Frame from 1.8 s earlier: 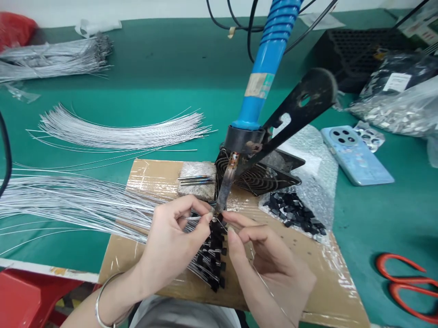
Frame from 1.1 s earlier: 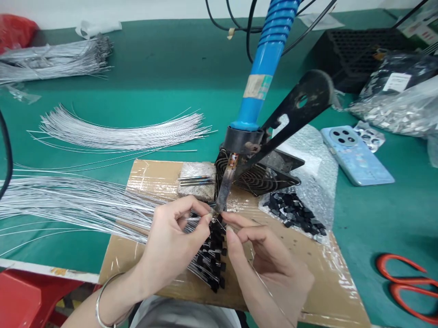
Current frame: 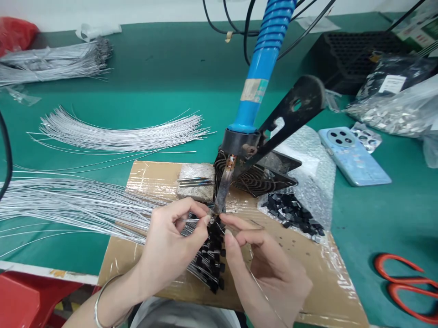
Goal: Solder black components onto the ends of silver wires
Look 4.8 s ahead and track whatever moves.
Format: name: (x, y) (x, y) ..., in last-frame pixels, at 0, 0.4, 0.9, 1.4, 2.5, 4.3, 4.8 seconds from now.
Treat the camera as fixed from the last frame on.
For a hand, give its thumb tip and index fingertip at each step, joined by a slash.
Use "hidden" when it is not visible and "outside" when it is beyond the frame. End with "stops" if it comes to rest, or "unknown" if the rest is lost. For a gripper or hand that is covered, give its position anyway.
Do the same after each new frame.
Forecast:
silver wire pair: hidden hidden hidden hidden hidden (125, 162) (96, 168)
left hand: (205, 218)/(208, 227) (206, 218)/(209, 226) (206, 218)/(210, 228) (206, 219)/(210, 227) (207, 220)/(209, 230) (171, 158)/(167, 152) (143, 151)/(153, 155)

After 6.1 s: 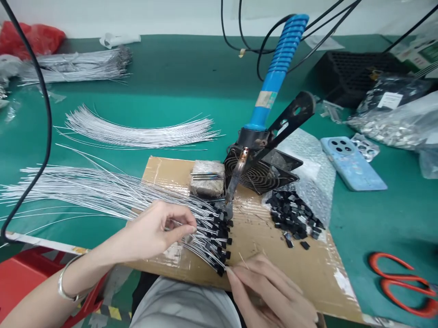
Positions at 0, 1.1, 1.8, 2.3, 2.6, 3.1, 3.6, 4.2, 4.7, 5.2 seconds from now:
silver wire pair: (140, 195) (137, 198) (141, 188) (141, 182) stops
left hand: (197, 229)/(192, 240) (220, 242)/(213, 253) (220, 232)/(215, 243) (222, 229)/(213, 239) (222, 230)/(212, 240) (220, 233)/(212, 244) (220, 235)/(212, 244) (219, 231)/(213, 242) (220, 229)/(213, 238) (215, 226)/(214, 239)

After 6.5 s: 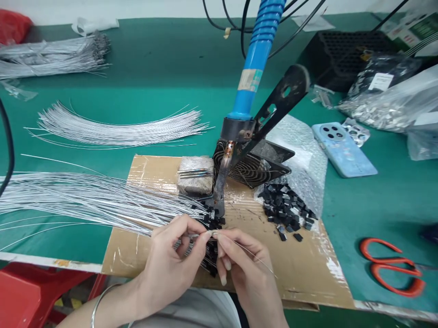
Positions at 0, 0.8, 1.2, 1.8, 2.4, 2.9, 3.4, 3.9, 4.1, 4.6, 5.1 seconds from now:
thin solder wire: (253, 256) (251, 260) (354, 294) (322, 287) (308, 270) (266, 264) (267, 262) (262, 263) (262, 262) (259, 254) (257, 253)
small black component: (282, 236) (282, 236) (282, 236) (290, 234) (268, 236) (225, 234) (223, 229) (218, 229) (218, 229) (217, 224) (213, 215)
left hand: (202, 231)/(204, 245) (204, 230)/(207, 244) (205, 226)/(206, 234) (203, 226)/(206, 233) (204, 226)/(208, 234) (205, 226)/(207, 235) (208, 226)/(208, 236) (211, 230)/(213, 242) (211, 230)/(212, 243) (210, 224)/(212, 235) (207, 216)/(208, 227)
right hand: (220, 236)/(213, 240) (220, 234)/(211, 235) (320, 241)/(296, 236) (292, 236)/(290, 236) (266, 235)/(271, 234) (226, 234)/(223, 236) (227, 230)/(223, 231) (222, 228)/(218, 231) (222, 228)/(219, 230) (256, 232)/(235, 215) (248, 229)/(247, 250)

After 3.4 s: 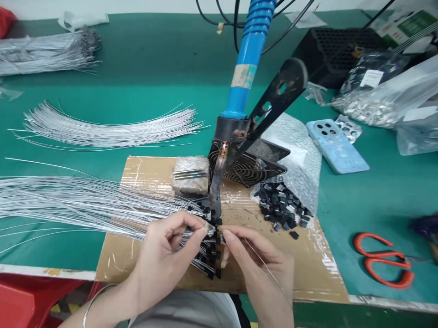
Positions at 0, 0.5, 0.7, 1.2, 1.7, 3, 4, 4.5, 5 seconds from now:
thin solder wire: (264, 264) (260, 265) (259, 264) (256, 256) (254, 255) (248, 249) stops
silver wire pair: (111, 188) (113, 189) (113, 189) (114, 186) (113, 184) (117, 182) stops
small black component: (219, 232) (214, 233) (214, 232) (213, 227) (209, 217) (208, 204) stops
left hand: (204, 228)/(204, 239) (207, 233)/(209, 245) (207, 233)/(209, 246) (206, 226)/(208, 238) (203, 219)/(205, 229) (202, 209)/(206, 218) (202, 204)/(206, 214) stops
right hand: (224, 232)/(220, 233) (218, 230)/(215, 233) (218, 230)/(215, 232) (253, 233)/(232, 216) (245, 231)/(244, 252) (224, 224)/(230, 235) (226, 220)/(231, 236) (227, 220)/(231, 235) (224, 221)/(229, 233)

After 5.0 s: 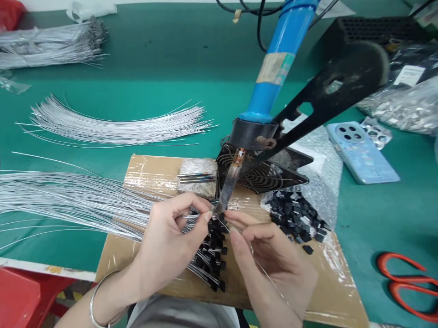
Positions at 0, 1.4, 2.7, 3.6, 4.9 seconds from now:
right hand: (231, 232)/(238, 247) (229, 231)/(234, 245) (227, 233)/(231, 243) (224, 233)/(227, 239) (224, 232)/(226, 236)

